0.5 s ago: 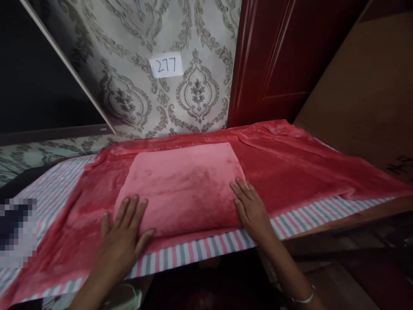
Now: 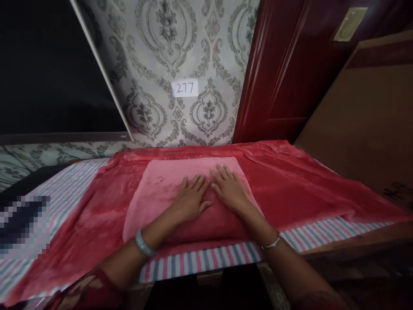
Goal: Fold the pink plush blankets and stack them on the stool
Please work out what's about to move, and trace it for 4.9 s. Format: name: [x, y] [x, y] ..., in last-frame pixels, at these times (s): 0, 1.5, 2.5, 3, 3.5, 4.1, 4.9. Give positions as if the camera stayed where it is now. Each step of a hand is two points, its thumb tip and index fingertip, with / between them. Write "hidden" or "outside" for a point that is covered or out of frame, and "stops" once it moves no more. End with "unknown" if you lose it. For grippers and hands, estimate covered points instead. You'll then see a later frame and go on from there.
left hand: [210, 203]/[208, 183] [176, 170]/[172, 163] [156, 166]/[154, 161] [157, 165]/[155, 164] unknown
right hand: [214, 186]/[210, 173] [215, 166]/[217, 160] [227, 163]/[232, 158] [227, 162]/[232, 159] [229, 154]/[230, 156] [259, 205]/[255, 196] [251, 219]/[237, 207]

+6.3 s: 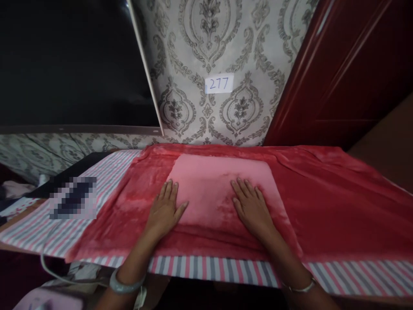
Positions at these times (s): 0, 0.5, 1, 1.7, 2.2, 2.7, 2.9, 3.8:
left hand: [185, 202]/[176, 185] [197, 197]/[194, 178] [199, 204]/[197, 185] [210, 222]/[215, 200] [197, 217]/[216, 210] [230, 242]/[246, 227] [228, 241]/[244, 230] [231, 243]/[247, 230]
right hand: [236, 198]/[231, 183] [240, 192]/[242, 175] [245, 197]/[247, 182] [251, 233]/[242, 204] [272, 233]/[249, 215] [237, 208]/[225, 192] [236, 205]/[228, 186] [244, 214]/[240, 194]

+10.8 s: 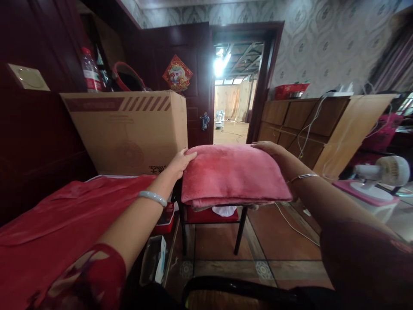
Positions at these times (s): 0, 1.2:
folded pink plush blanket: [232, 172] [206, 180]
right hand: [249, 145]/[247, 147] outside/[70, 293]

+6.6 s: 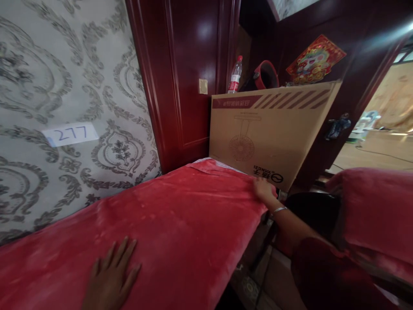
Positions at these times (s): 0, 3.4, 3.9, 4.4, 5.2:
large coral-pink plush blanket: [142, 237] hidden [147, 223] [149, 222] [147, 244]
left hand: [134, 266]/[133, 245] [193, 213]/[193, 200] [194, 213]/[193, 199] stops

